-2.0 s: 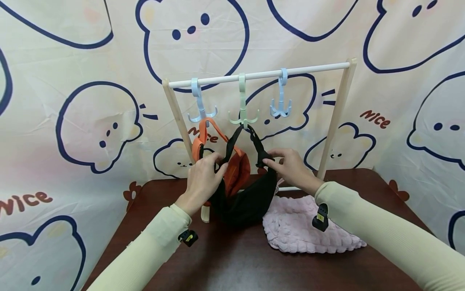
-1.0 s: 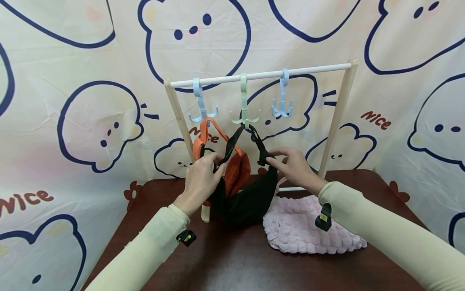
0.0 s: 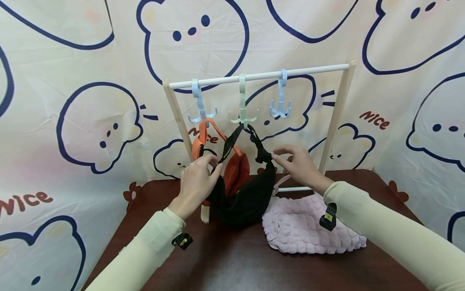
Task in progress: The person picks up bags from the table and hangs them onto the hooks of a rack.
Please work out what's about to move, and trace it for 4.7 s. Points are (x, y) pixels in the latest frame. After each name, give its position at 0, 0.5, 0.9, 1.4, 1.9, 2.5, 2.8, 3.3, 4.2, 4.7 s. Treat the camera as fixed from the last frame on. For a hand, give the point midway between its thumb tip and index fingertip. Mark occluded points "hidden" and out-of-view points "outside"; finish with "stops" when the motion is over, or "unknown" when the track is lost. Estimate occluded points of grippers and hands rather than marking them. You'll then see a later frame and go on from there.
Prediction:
left hand: (216, 164) (216, 164) (219, 164) (222, 170) (227, 175) (233, 183) (236, 188) (239, 196) (247, 207) (252, 217)
right hand: (268, 155) (269, 157) (268, 161) (272, 170) (271, 177) (273, 188) (276, 193) (279, 202) (284, 211) (293, 212)

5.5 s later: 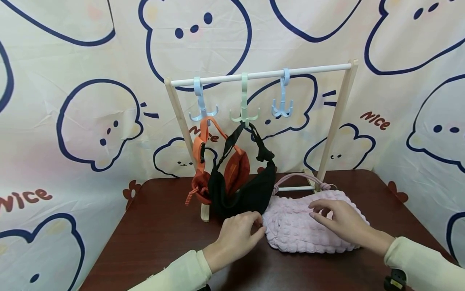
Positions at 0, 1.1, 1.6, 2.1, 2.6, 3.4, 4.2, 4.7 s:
left hand: (259, 227) (267, 224) (270, 221) (273, 215) (276, 209) (276, 200) (273, 194) (274, 192)
right hand: (305, 212) (319, 205) (325, 204) (324, 201) (323, 198) (322, 190) stops

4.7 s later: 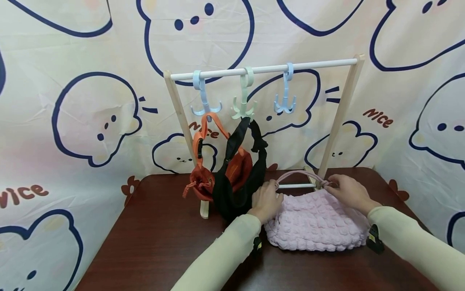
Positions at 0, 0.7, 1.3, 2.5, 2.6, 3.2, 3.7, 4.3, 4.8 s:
pink quilted handbag: (316, 221) (315, 221) (317, 229) (315, 258) stops
left hand: (274, 190) (274, 190) (274, 190) (264, 220) (264, 222) (261, 228) stops
right hand: (322, 185) (320, 185) (322, 189) (318, 217) (318, 219) (317, 222) (317, 221) (321, 229) (320, 227)

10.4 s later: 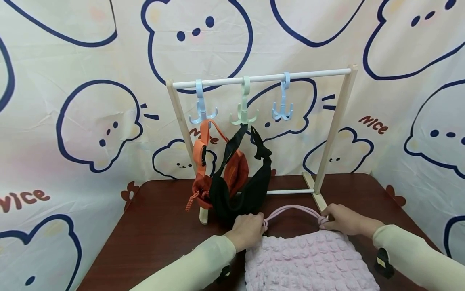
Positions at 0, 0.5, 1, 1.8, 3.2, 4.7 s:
pink quilted handbag: (310, 264) (311, 264) (310, 261) (310, 258) (310, 252) (307, 237)
left hand: (259, 228) (259, 224) (260, 220) (260, 216) (260, 204) (259, 195)
right hand: (315, 228) (317, 224) (316, 219) (318, 212) (322, 202) (325, 191)

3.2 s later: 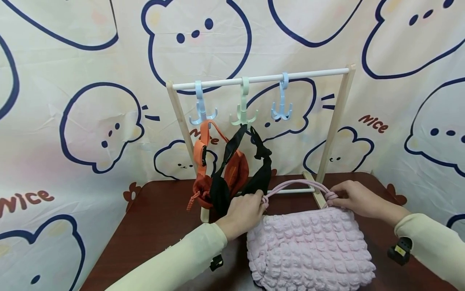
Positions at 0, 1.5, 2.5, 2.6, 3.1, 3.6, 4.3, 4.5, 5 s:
pink quilted handbag: (310, 251) (306, 236) (304, 220) (304, 219) (302, 213) (301, 211) (299, 207) (299, 204) (299, 202)
left hand: (260, 204) (259, 195) (259, 188) (259, 187) (261, 184) (260, 181) (260, 176) (260, 174) (260, 170)
right hand: (321, 201) (325, 190) (328, 180) (327, 178) (327, 176) (326, 172) (324, 168) (324, 166) (324, 163)

